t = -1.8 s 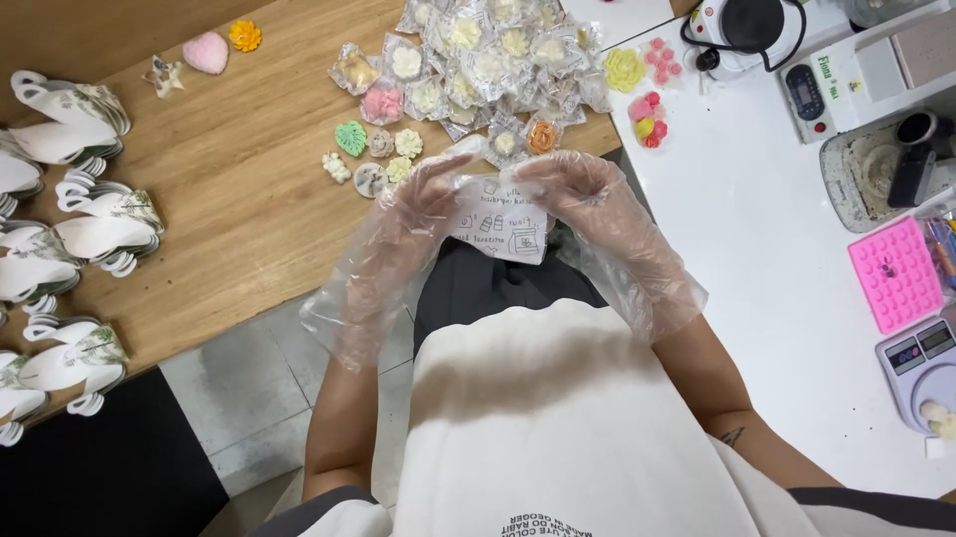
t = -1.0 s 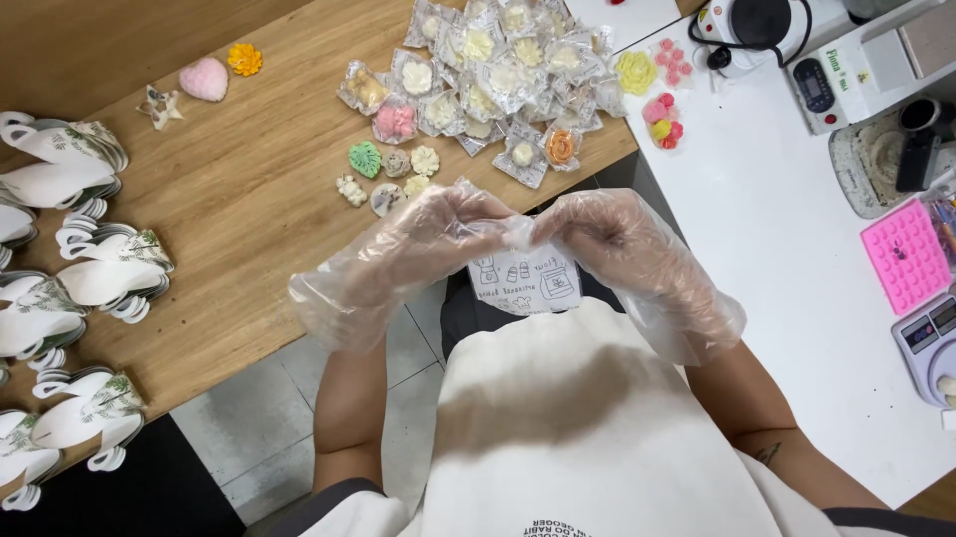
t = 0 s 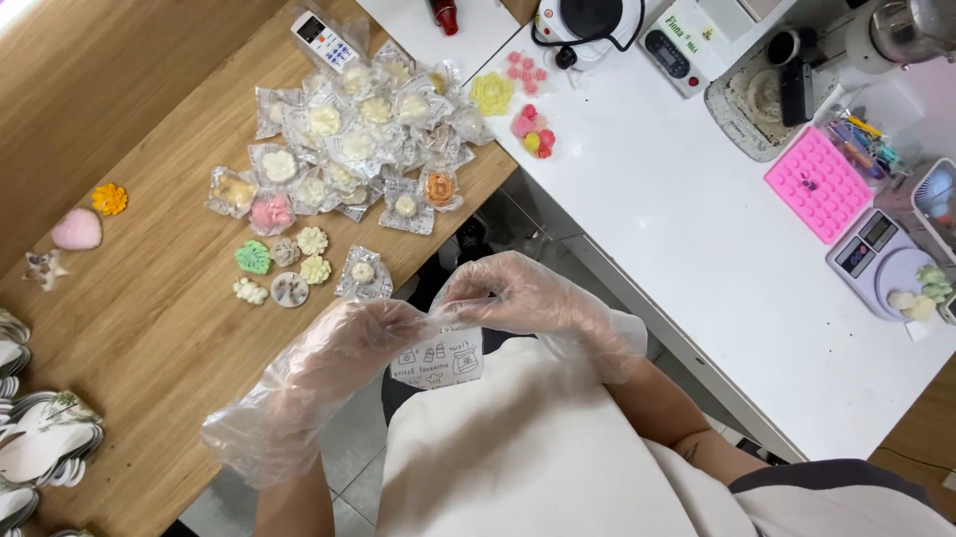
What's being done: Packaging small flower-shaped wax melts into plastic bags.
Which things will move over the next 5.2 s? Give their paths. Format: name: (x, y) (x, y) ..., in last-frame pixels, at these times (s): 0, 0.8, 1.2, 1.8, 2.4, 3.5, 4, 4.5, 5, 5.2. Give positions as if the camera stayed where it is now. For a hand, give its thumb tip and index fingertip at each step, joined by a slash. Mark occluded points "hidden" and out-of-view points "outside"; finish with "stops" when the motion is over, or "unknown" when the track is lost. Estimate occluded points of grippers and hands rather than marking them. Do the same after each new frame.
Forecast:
printed plastic bag: (439, 349) (468, 315) (410, 252) (94, 194) outside outside outside hidden hidden hidden
left hand: (425, 334)/(420, 332) (415, 302)/(413, 300) (452, 289)/(388, 222) (153, 306)/(89, 251) outside outside outside outside (284, 299)/(323, 305) (251, 276)/(276, 288)
right hand: (450, 322)/(443, 305) (489, 288)/(497, 282) (426, 232)/(434, 233) (214, 230)/(222, 196) outside outside outside unknown

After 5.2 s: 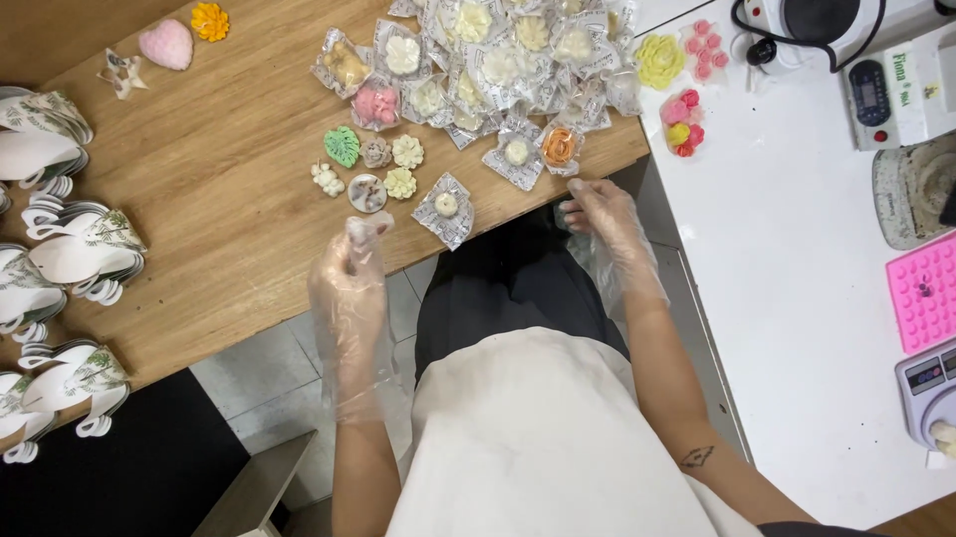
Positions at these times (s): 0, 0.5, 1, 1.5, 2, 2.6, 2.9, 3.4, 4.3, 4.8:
crinkled printed plastic bag: (560, 146) (560, 146) (572, 152) (492, 230) (473, 392) (484, 417) (490, 420) (495, 394) (536, 355) (528, 345)
left hand: (377, 224)/(387, 232) (385, 222)/(401, 231) (435, 238)/(432, 258) (493, 227)/(494, 181) (447, 327)/(501, 255) (526, 397)/(514, 278) (544, 390)/(516, 278) (519, 366)/(498, 310) (509, 344)/(517, 303) (509, 338)/(522, 316)
right hand: (576, 183)/(575, 188) (574, 154)/(569, 163) (594, 162)/(588, 162) (502, 276)/(504, 261) (584, 307)/(590, 283) (555, 382)/(574, 339) (537, 368)/(535, 345) (542, 347)/(532, 335) (549, 328)/(560, 304) (542, 338)/(546, 328)

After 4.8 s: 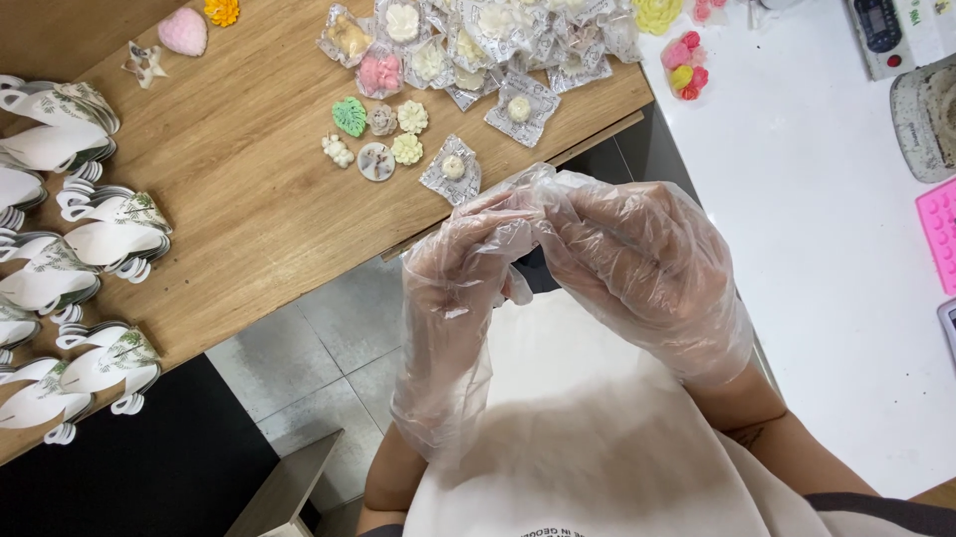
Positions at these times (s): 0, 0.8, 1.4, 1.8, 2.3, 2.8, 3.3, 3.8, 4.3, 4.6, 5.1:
orange rose wax melt: hidden hidden hidden hidden hidden hidden hidden hidden (586, 177) (544, 274) (541, 176)
crinkled printed plastic bag: (523, 194) (520, 220) (547, 233) (553, 232) (547, 217) (558, 233) (525, 226) (494, 204) (582, 179) (553, 273) (548, 176)
left hand: (512, 244)/(523, 221) (467, 201)/(493, 165) (495, 229)/(500, 212) (520, 245)/(515, 221) (541, 251)/(537, 228) (522, 247)/(527, 228) (485, 232)/(486, 215) (496, 223)/(514, 220) (462, 186)/(573, 174) (470, 188)/(601, 181) (525, 203)/(541, 147)
right hand: (544, 240)/(546, 216) (601, 202)/(582, 199) (624, 187)/(601, 200) (615, 173)/(621, 150) (556, 251)/(562, 221) (623, 163)/(639, 158) (580, 174)/(589, 188) (597, 184)/(607, 210) (637, 211)/(673, 214) (635, 279)/(642, 259) (641, 198)/(702, 181)

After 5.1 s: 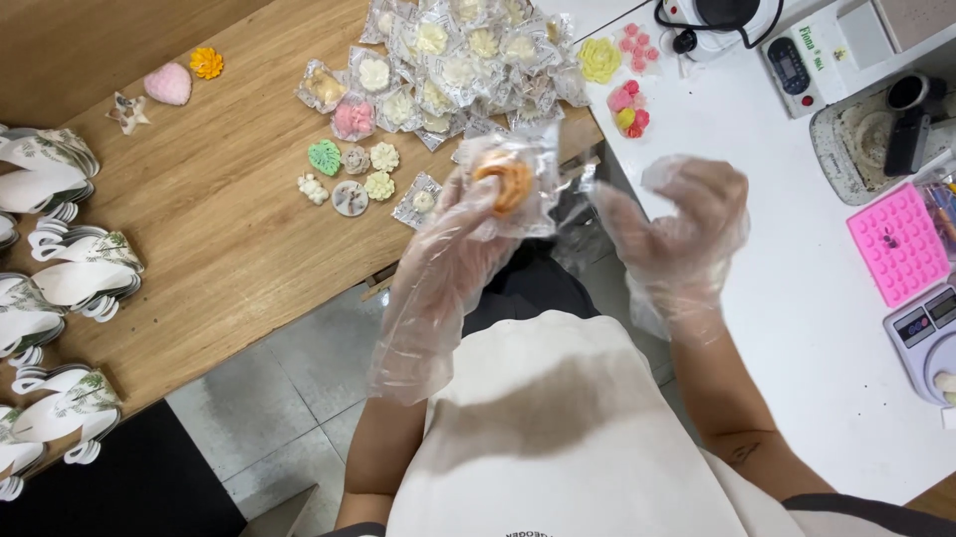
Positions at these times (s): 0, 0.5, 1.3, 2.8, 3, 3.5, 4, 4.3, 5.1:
orange rose wax melt: (505, 182) (476, 192) (482, 209) (488, 214) (487, 217) (501, 242) (508, 266) (493, 251) (369, 222)
crinkled printed plastic bag: (511, 182) (487, 199) (486, 216) (407, 257) (409, 255) (417, 243) (413, 246) (405, 251) (339, 293)
left hand: (491, 204)/(504, 159) (464, 192)/(454, 165) (446, 197)/(462, 189) (380, 247)/(396, 243) (380, 240)/(400, 240) (388, 232)/(407, 231) (386, 239)/(405, 233) (375, 239)/(398, 235) (310, 301)/(325, 290)
right hand: (593, 198)/(641, 180) (535, 197)/(528, 180) (489, 242)/(483, 185) (486, 244)/(492, 199) (482, 247)/(487, 201) (494, 284)/(490, 215) (499, 311)/(501, 241) (485, 293)/(490, 232) (377, 241)/(361, 206)

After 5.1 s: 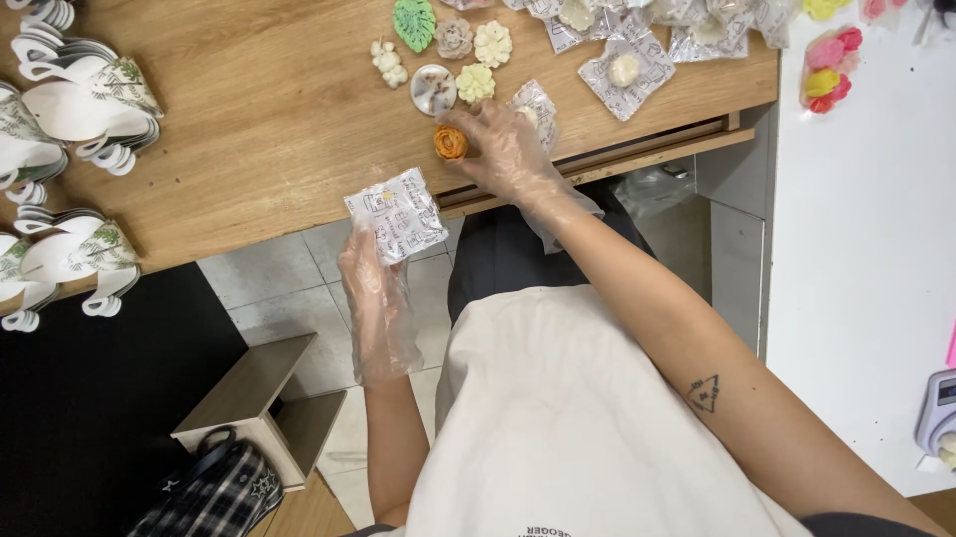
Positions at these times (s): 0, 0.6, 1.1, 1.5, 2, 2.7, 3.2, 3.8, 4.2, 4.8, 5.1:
crinkled printed plastic bag: (396, 216) (458, 161) (508, 156) (552, 155) (576, 162) (550, 159) (538, 168) (536, 170) (504, 185) (348, 244) (339, 239)
left hand: (364, 221)/(380, 208) (413, 171)/(425, 149) (471, 157)/(481, 137) (513, 144)/(532, 134) (543, 148)/(563, 135) (520, 159)/(533, 133) (505, 156)/(526, 142) (506, 164)/(521, 145) (475, 184)/(488, 169) (328, 260)/(335, 242) (320, 256)/(330, 237)
right hand: (452, 167)/(443, 118) (520, 141)/(510, 123) (586, 159)/(555, 152) (628, 158)/(585, 142) (631, 172)/(614, 138) (647, 144)/(592, 135) (621, 171)/(599, 145) (568, 185)/(569, 144) (549, 185)/(548, 165) (459, 150)/(457, 138) (459, 139)/(459, 133)

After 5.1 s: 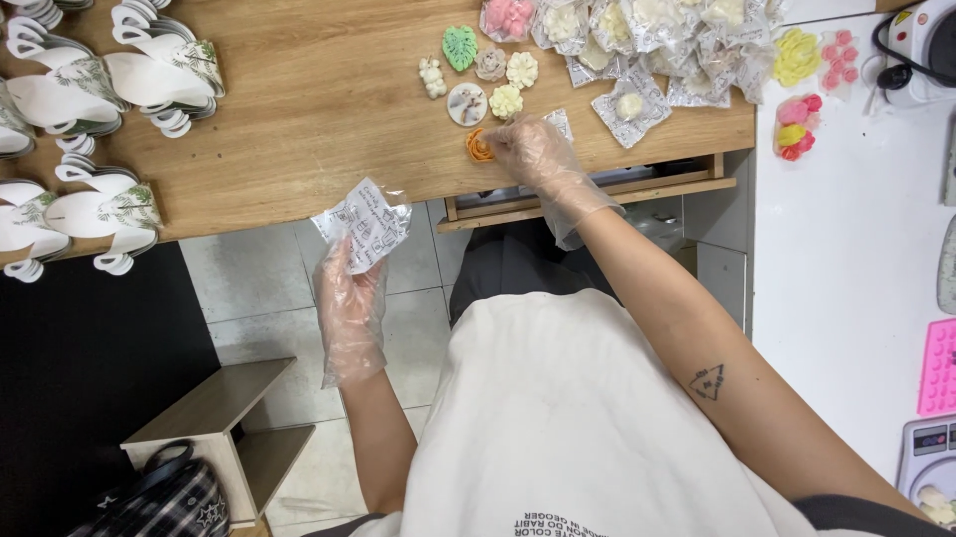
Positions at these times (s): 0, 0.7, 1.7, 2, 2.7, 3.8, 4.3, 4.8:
crinkled printed plastic bag: (363, 224) (378, 209) (705, 202) (774, 218) (727, 218) (668, 115) (653, 121) outside
left hand: (344, 236)/(353, 222) (359, 219)/(367, 203) (689, 182)/(716, 104) (706, 173)/(758, 153) (626, 142)/(692, 135) (607, 147)/(621, 146) (575, 147)/(602, 121) unknown
right hand: (490, 146)/(490, 141) (504, 138)/(506, 128) (729, 192)/(825, 94) (806, 195)/(840, 137) (769, 207)/(817, 139) (719, 136)/(702, 141) (736, 92)/(712, 113) unknown

